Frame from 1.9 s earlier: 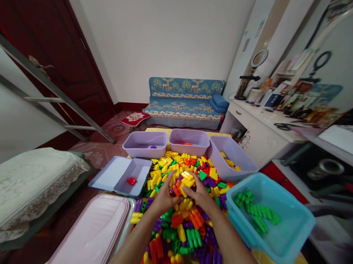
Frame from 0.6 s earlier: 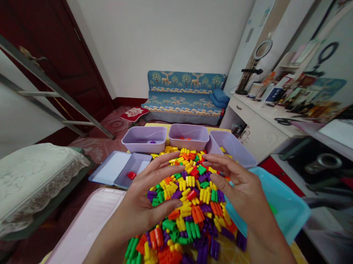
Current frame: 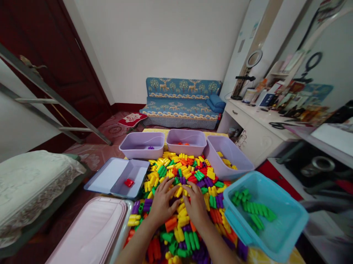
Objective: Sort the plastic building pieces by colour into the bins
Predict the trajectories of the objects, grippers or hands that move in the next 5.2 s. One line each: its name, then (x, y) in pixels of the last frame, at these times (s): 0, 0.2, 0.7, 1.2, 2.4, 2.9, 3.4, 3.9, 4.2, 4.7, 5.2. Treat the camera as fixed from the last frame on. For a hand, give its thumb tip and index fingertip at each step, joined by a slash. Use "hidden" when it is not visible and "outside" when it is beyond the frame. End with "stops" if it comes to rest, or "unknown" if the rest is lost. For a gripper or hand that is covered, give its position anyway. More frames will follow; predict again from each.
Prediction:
yellow building piece: (186, 191) (188, 190) (193, 187) (229, 161) hidden hidden hidden hidden hidden hidden hidden
orange building piece: hidden hidden hidden hidden hidden hidden hidden (174, 217) (179, 200) (186, 194) (185, 194)
left hand: (178, 201)/(180, 187) (177, 200)/(180, 187) (177, 201)/(180, 187) (177, 201)/(180, 187) (177, 200)/(179, 186) (178, 200)/(179, 185) (173, 192)/(178, 184) (170, 187)/(176, 183) (168, 185)/(174, 183) (161, 183)/(165, 178) (164, 216)/(166, 202)
right hand: (187, 197)/(181, 186) (190, 196)/(184, 182) (192, 191)/(190, 180) (224, 160)/(229, 164) (192, 187)/(189, 175) (192, 188)/(189, 185) (177, 215)/(175, 214) (181, 214)/(175, 211) (182, 204)/(177, 195) (185, 196)/(187, 189) (187, 196)/(187, 188)

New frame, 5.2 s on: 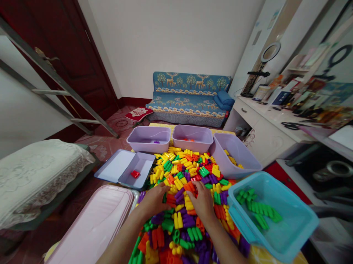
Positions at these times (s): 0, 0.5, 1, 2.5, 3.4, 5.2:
orange building piece: (190, 188) (190, 188) (190, 188) (189, 178) hidden hidden
left hand: (168, 206)/(171, 194) (168, 182)/(167, 176) (179, 189)/(182, 180) (177, 189)/(182, 181) (178, 189)/(182, 182) outside/(145, 237)
right hand: (191, 190)/(191, 183) (190, 190)/(191, 184) (189, 190)/(191, 184) (186, 182)/(189, 181) (202, 213)/(208, 196) outside/(204, 256)

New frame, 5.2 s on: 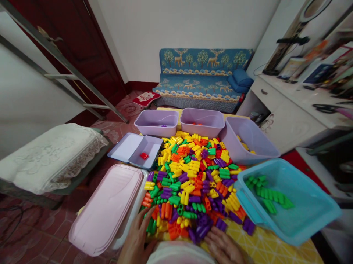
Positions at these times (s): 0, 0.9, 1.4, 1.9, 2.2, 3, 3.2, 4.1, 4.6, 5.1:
handful of mixed building pieces: (185, 227) (191, 203) (197, 168) hidden hidden hidden hidden hidden hidden hidden
handful of orange, purple and green pieces: hidden hidden hidden hidden (187, 213) (188, 213) (192, 196) (187, 165) hidden hidden
left hand: (152, 235)/(155, 209) (188, 211)/(181, 185) (179, 180)/(178, 167) (155, 230)/(149, 203) (160, 226)/(156, 199) (184, 221)/(183, 194) (187, 204)/(186, 180) (154, 210)/(159, 190) (159, 213)/(170, 194) (169, 210)/(175, 191)
right hand: (215, 243)/(208, 229) (201, 206)/(198, 194) (217, 179)/(215, 169) (233, 244)/(230, 231) (217, 227)/(217, 217) (191, 223)/(188, 205) (196, 204)/(199, 188) (218, 240)/(226, 215) (205, 226)/(210, 202) (204, 220)/(199, 198)

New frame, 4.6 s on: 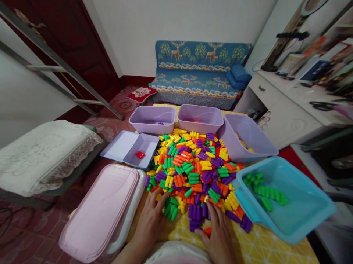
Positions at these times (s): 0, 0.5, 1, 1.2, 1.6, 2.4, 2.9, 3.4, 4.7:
handful of mostly purple and green pieces: (186, 210) (185, 210) (186, 196) (189, 179) (192, 162) (194, 158) hidden hidden hidden
purple building piece: hidden hidden hidden hidden hidden (194, 164) (194, 163) (194, 171) (162, 121)
left hand: (156, 213)/(168, 194) (167, 209)/(172, 190) (182, 197)/(187, 178) (181, 180)/(189, 161) (186, 166)/(191, 163) (187, 159)/(185, 141) (185, 167)/(191, 157) (193, 173)/(195, 167) (179, 158)/(179, 147)
right hand: (202, 225)/(207, 201) (201, 219)/(197, 197) (191, 206)/(191, 182) (190, 188)/(195, 165) (202, 169)/(200, 156) (211, 163)/(214, 152) (200, 165)/(199, 160) (194, 174)/(195, 173) (204, 172)/(201, 164)

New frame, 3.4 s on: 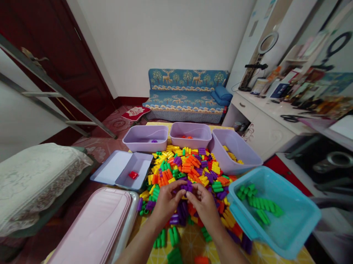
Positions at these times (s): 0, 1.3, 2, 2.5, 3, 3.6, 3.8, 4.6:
purple building piece: (188, 188) (155, 139) stops
orange building piece: hidden hidden (184, 175) (195, 170) (197, 175) hidden hidden hidden
orange building piece: hidden hidden hidden hidden hidden (192, 152) (195, 129) (187, 137)
orange building piece: hidden hidden hidden hidden hidden hidden (193, 162) (186, 171)
left hand: (187, 190)/(188, 184) (172, 176)/(172, 164) (176, 187)/(176, 172) (176, 187)/(176, 172) (181, 179)/(179, 164) (186, 177)/(186, 168) stops
right hand: (187, 191)/(189, 190) (199, 189)/(195, 180) (187, 180)/(183, 173) (198, 171)/(197, 170) (200, 174)/(201, 169) (194, 154)/(191, 148) (198, 146)/(198, 138) (191, 175)/(183, 165)

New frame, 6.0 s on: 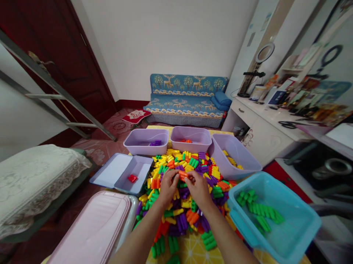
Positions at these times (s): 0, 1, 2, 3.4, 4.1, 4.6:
orange building piece: (184, 176) (189, 141) hidden hidden hidden hidden
purple building piece: hidden hidden hidden (184, 176) (191, 172) (194, 170)
left hand: (179, 174)/(181, 173) (180, 178)/(184, 176) (177, 179)/(177, 163) (181, 172)/(181, 170) stops
right hand: (187, 178)/(185, 177) (202, 171)/(202, 164) (184, 180)/(185, 168) (185, 179)/(186, 168) (188, 166)/(187, 168) (191, 167)/(191, 157)

